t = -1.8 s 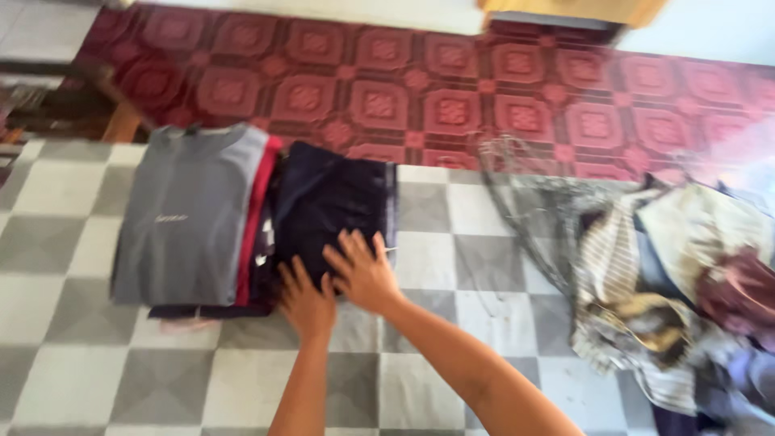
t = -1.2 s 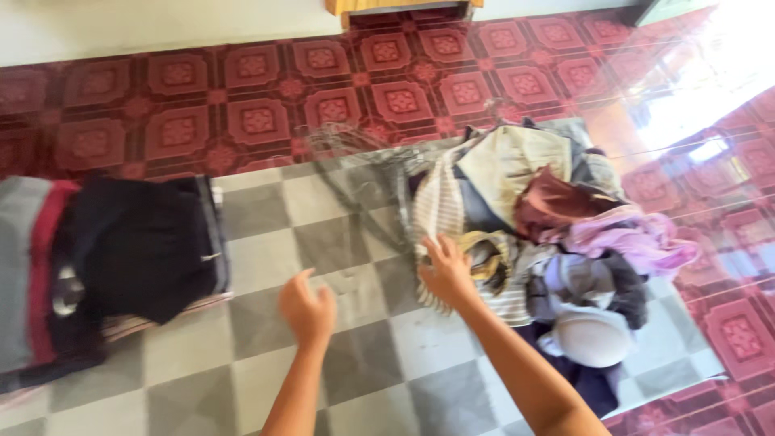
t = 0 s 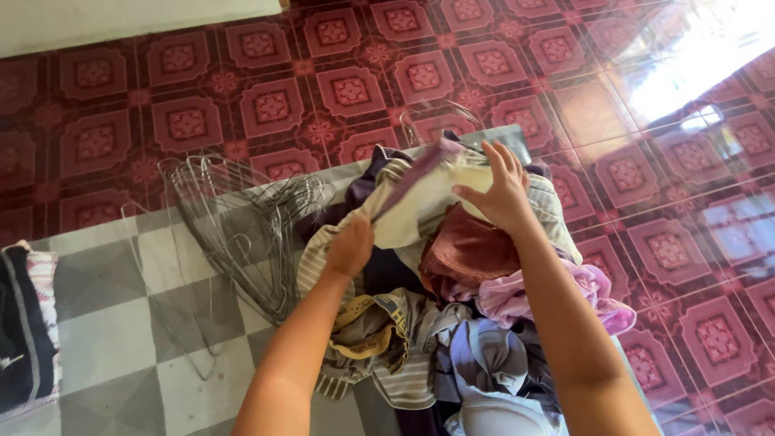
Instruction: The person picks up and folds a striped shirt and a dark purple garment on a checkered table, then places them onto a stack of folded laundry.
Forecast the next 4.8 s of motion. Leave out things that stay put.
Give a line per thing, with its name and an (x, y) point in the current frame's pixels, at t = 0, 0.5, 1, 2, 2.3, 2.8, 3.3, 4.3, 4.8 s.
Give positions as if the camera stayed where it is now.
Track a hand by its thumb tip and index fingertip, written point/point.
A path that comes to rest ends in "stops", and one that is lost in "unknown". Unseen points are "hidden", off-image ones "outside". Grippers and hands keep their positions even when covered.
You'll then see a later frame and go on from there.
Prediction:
bunch of cream, mauve and dark underwear: (412, 200) (413, 213) (434, 222) (451, 242) (449, 244) (438, 242) (449, 240) (432, 253) (441, 264)
small bunch of wire hangers: (424, 157) (459, 199) (474, 213) (483, 224) (481, 226) (510, 219) (491, 223) (525, 217) (505, 226)
left hand: (373, 228)/(368, 221) (372, 232)/(365, 219) (394, 243)/(375, 220) (405, 234)/(407, 230) (394, 246)/(399, 239) (342, 249)/(347, 254) (383, 235)/(387, 235) (316, 237)/(317, 236) (398, 262)/(379, 225)
right hand: (459, 190)/(487, 144) (466, 186)/(464, 190) (497, 191)/(489, 205) (506, 208)/(491, 215) (504, 208)/(490, 216) (573, 187)/(538, 203) (555, 177)/(518, 211) (597, 165)/(569, 211) (541, 161)/(524, 200)

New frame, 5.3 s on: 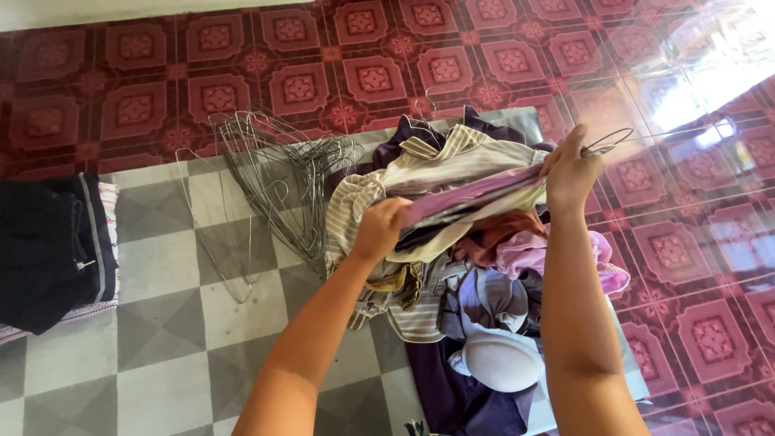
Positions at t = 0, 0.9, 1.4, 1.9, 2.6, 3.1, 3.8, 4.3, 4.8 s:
bunch of cream, mauve and dark underwear: (463, 212) (462, 188) (414, 213) stops
small bunch of wire hangers: (539, 176) (569, 104) (427, 206) (245, 269) (254, 232) (251, 227) (302, 182) hidden hidden
left hand: (403, 210)/(409, 212) (437, 218)/(422, 184) (399, 225)/(369, 195) (236, 219)/(217, 236) (247, 237)/(205, 223) (256, 237)/(220, 234) (295, 204)/(278, 189) (298, 195)/(286, 174) (381, 224)/(383, 192)
right hand: (583, 126)/(558, 167) (723, 20)/(630, 62) (400, 168)/(397, 179) (318, 253)/(327, 254) (272, 225)/(286, 230) (275, 228)/(290, 217) (335, 187)/(342, 195) (378, 154)/(384, 156) (445, 142)/(458, 136)

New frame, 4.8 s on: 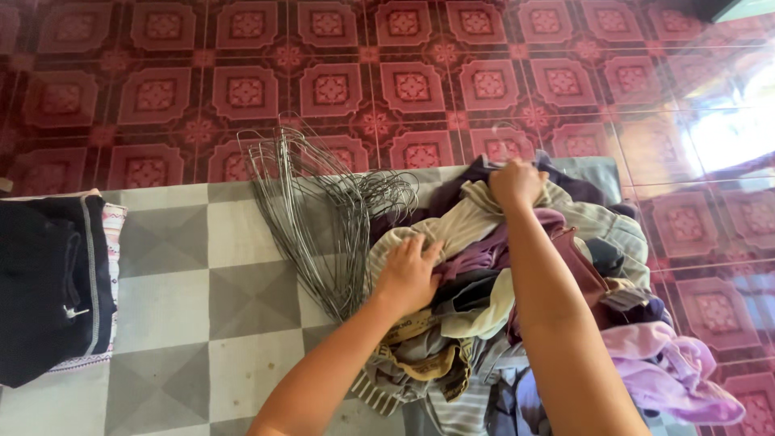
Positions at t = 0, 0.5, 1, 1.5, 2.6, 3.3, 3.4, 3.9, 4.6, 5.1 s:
beige striped shirt: (454, 228) (457, 228) (495, 256) (553, 284) (534, 258) (526, 256) (484, 256) (468, 232) stops
dark purple garment with white piping: (466, 184) (457, 192) (521, 223) (544, 254) (576, 240) (495, 213) outside stops
pair of wire hangers: (509, 151) (512, 163) (566, 222) (662, 264) (655, 253) (656, 317) (576, 291) (354, 281) (340, 199) hidden
left hand: (433, 276)/(437, 239) (435, 275)/(438, 246) (435, 263)/(444, 222) (442, 275)/(447, 266) (467, 266)/(467, 245) (511, 316)/(472, 250) (495, 367)/(454, 260) (304, 271)/(328, 273) (315, 205)/(313, 210) (320, 231)/(273, 219)
right hand: (500, 172)/(515, 166) (488, 164)/(505, 167) (601, 196)/(589, 225) (770, 237)/(722, 251) (743, 210)/(713, 229) outside outside/(731, 228) (390, 236)/(388, 229) (381, 217)/(384, 215) (359, 237)/(383, 221)

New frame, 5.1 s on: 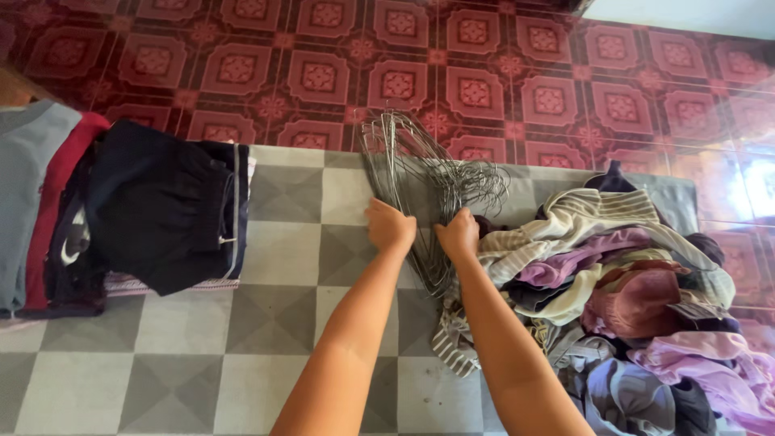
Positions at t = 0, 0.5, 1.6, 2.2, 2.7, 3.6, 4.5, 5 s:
beige striped shirt: (545, 233) (545, 233) (519, 240) (520, 219) (527, 217) (497, 275) (394, 398) (331, 413)
bunch of cream, mauve and dark underwear: (569, 272) (569, 272) (569, 272) (580, 282) (596, 285) (619, 304) (613, 348) (613, 348)
large bundle of wire hangers: (424, 194) (402, 199) (375, 218) stops
left hand: (408, 215)/(368, 196) (410, 238)/(381, 234) (517, 293)/(505, 247) (504, 233)/(492, 232) (525, 260)/(508, 245) (471, 259)/(452, 249) outside (264, 420)/(232, 366)
right hand: (436, 226)/(460, 216) (432, 223)/(443, 208) (549, 305)/(551, 263) (537, 313)/(557, 291) (550, 302)/(561, 270) (535, 344)/(538, 312) outside/(399, 400) outside

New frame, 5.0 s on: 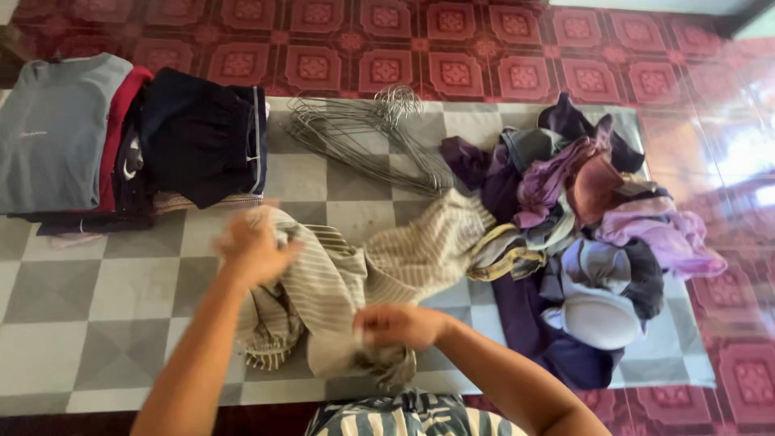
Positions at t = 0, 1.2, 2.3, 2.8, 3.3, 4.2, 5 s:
beige striped shirt: (345, 279) (364, 290) (403, 309) (401, 308) (404, 307) (410, 307) (400, 301)
left hand: (298, 247)/(272, 215) (274, 229)/(289, 227) (379, 259)/(379, 237) (394, 295)/(389, 261) (401, 275)/(399, 255) (389, 257)/(388, 235) (398, 273)/(407, 267)
right hand: (364, 337)/(357, 334) (456, 262)/(458, 236) (435, 271)/(416, 245) (432, 256)/(421, 232) (435, 267)/(425, 240) (445, 271)/(421, 242) (419, 264)/(399, 255)

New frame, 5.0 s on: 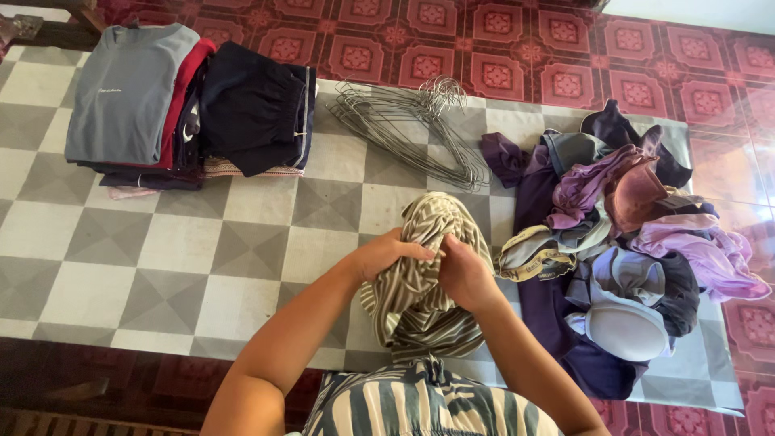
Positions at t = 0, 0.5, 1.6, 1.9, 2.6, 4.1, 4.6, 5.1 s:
beige striped shirt: (426, 276) (400, 261) (416, 269) (412, 263) (406, 273) (394, 265) (409, 243) (404, 255)
left hand: (428, 249)/(436, 245) (341, 216)/(338, 218) (377, 220)/(390, 221) (407, 234)/(408, 199) (391, 183)/(380, 206) (458, 239)/(460, 253) (366, 201)/(363, 215) (374, 220)/(364, 222)
right hand: (448, 243)/(430, 234) (458, 245)/(455, 230) (491, 268)/(487, 253) (490, 224)/(474, 220) (468, 285)/(463, 294) (430, 249)/(424, 244) (525, 219)/(524, 222) (484, 244)/(479, 228)

